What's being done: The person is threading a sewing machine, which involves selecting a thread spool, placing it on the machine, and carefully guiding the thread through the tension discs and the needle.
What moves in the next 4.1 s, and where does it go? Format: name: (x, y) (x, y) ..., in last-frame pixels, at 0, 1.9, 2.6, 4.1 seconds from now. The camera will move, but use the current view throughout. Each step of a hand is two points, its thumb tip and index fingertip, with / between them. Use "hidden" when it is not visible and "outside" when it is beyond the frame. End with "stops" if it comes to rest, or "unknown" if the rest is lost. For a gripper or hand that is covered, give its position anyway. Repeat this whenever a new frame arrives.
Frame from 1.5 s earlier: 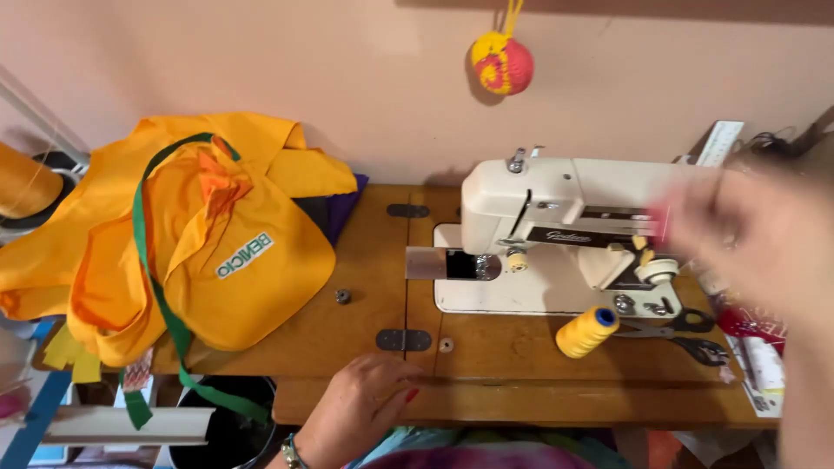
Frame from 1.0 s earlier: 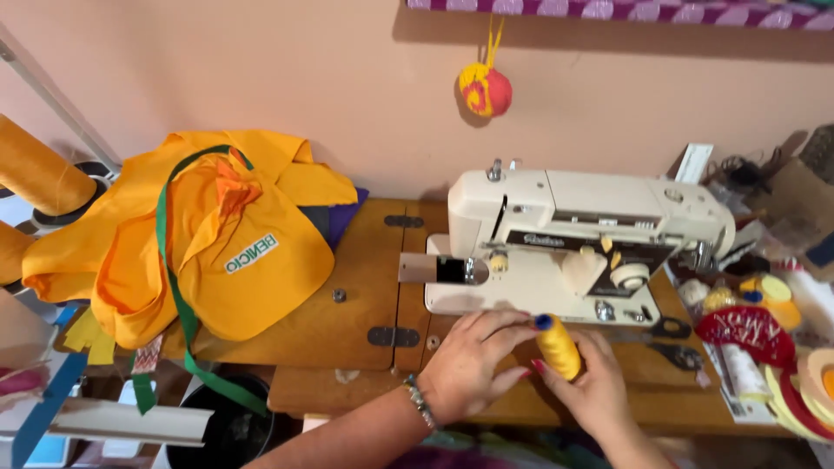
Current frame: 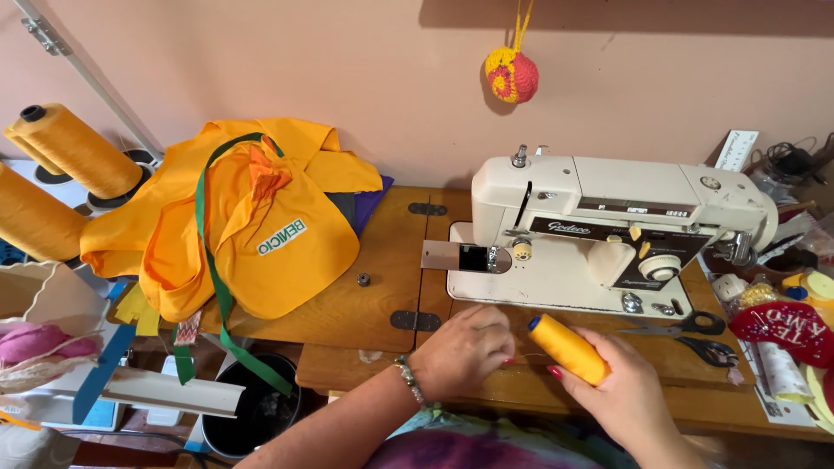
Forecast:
strand of yellow thread: (528, 358) hidden hidden outside
left hand: (509, 350)/(503, 357) (657, 33)/(650, 43) outside/(642, 17) (619, 10)/(618, 24)

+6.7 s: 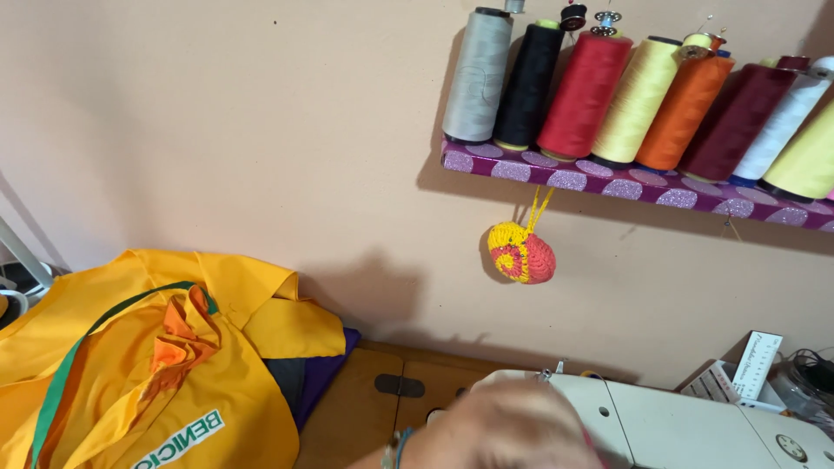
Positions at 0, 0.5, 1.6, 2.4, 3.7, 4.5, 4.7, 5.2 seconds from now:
strand of yellow thread: hidden (556, 344) (573, 349) hidden hidden hidden hidden hidden
left hand: outside (532, 351)/(538, 350) (554, 360)/(574, 342) (596, 366)/(610, 351) (584, 364)/(616, 352) (591, 364)/(616, 352) (575, 361)/(601, 348) (607, 365)/(632, 355)
right hand: (610, 427)/(620, 462) (584, 344)/(575, 347) (577, 360)/(572, 357) (573, 374)/(558, 377) (570, 370)/(560, 372) (574, 372)/(556, 373) (572, 368)/(568, 374) (576, 371)/(562, 364)

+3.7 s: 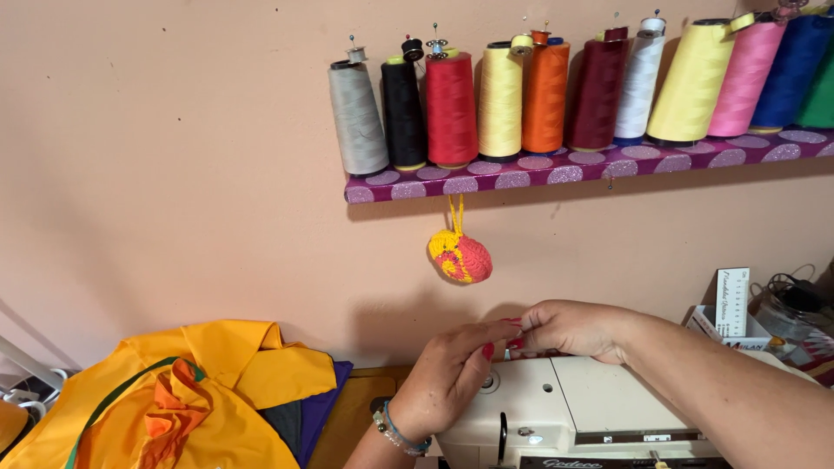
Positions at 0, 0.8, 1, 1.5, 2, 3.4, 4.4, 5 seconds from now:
left hand: (484, 348)/(519, 330) (486, 347)/(519, 330) (482, 348)/(511, 329) (508, 344)/(539, 328) (498, 353)/(527, 334) stops

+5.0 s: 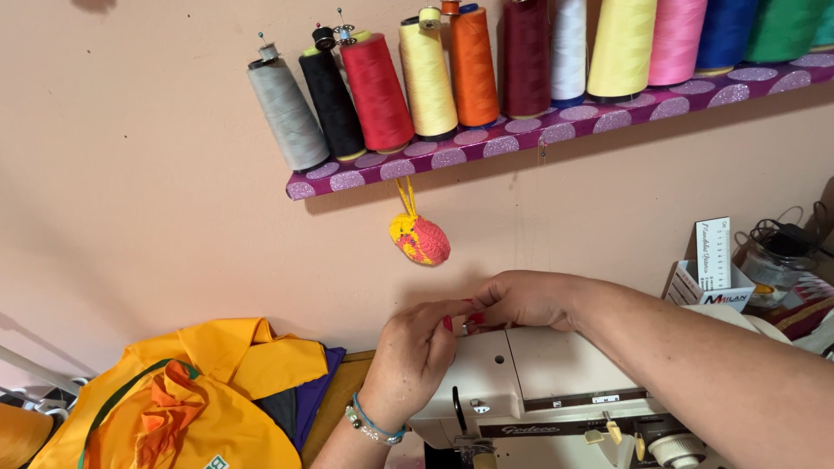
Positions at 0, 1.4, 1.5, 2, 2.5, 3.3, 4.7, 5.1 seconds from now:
left hand: (439, 328)/(472, 307) (448, 314)/(449, 328) (450, 315)/(451, 329) (437, 359)/(456, 356) (428, 413)/(436, 413) (457, 439)/(439, 417) (430, 414)/(434, 413) (435, 425)/(438, 422)
right hand: (474, 330)/(459, 333) (462, 320)/(467, 330) (460, 321)/(464, 332) (465, 379)/(439, 333) (488, 397)/(483, 393) (482, 415)/(475, 403) (456, 425)/(447, 406) (488, 436)/(472, 393)

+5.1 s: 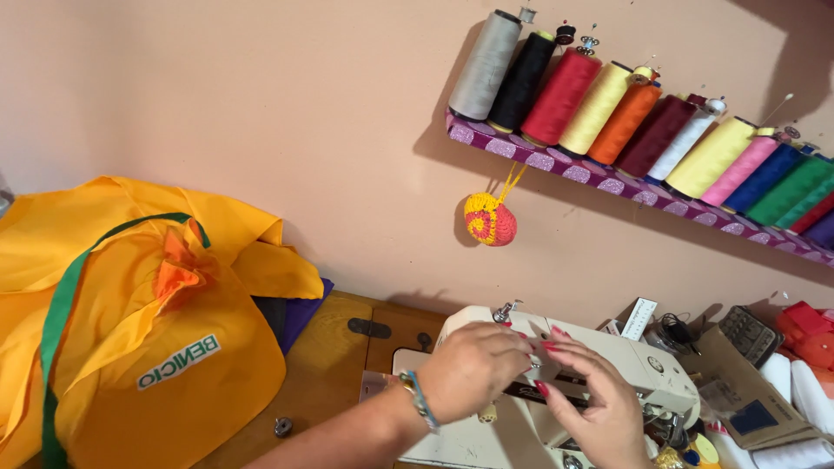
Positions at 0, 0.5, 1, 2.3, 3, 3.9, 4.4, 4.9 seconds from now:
strand of yellow thread: hidden hidden hidden (563, 251) hidden (551, 243) (574, 251) (588, 253)
left hand: (530, 366)/(530, 365) (477, 423)/(475, 422) (471, 438)/(476, 468) (470, 420)/(455, 434) (460, 418)/(446, 426) (425, 429)/(434, 432) (448, 408)/(442, 410) (467, 421)/(470, 432)
right hand: (545, 388)/(548, 353) (552, 386)/(526, 342) (556, 381)/(530, 347) stops

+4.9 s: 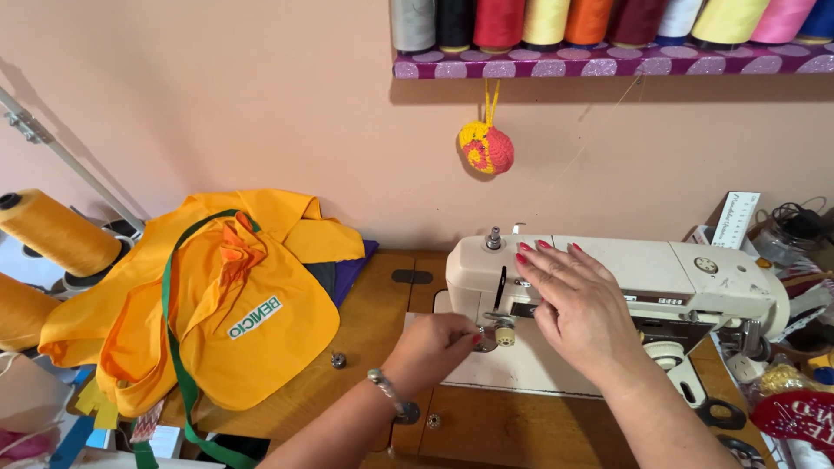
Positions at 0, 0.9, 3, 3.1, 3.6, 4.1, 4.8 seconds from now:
strand of yellow thread: (582, 150) hidden hidden hidden hidden (520, 197) (522, 196)
left hand: (474, 338)/(480, 348) (532, 340)/(516, 350) unknown
right hand: (546, 296)/(517, 261) (547, 294)/(516, 262) (523, 337)/(525, 332) (516, 312)/(518, 311) (519, 287)/(520, 291) stops

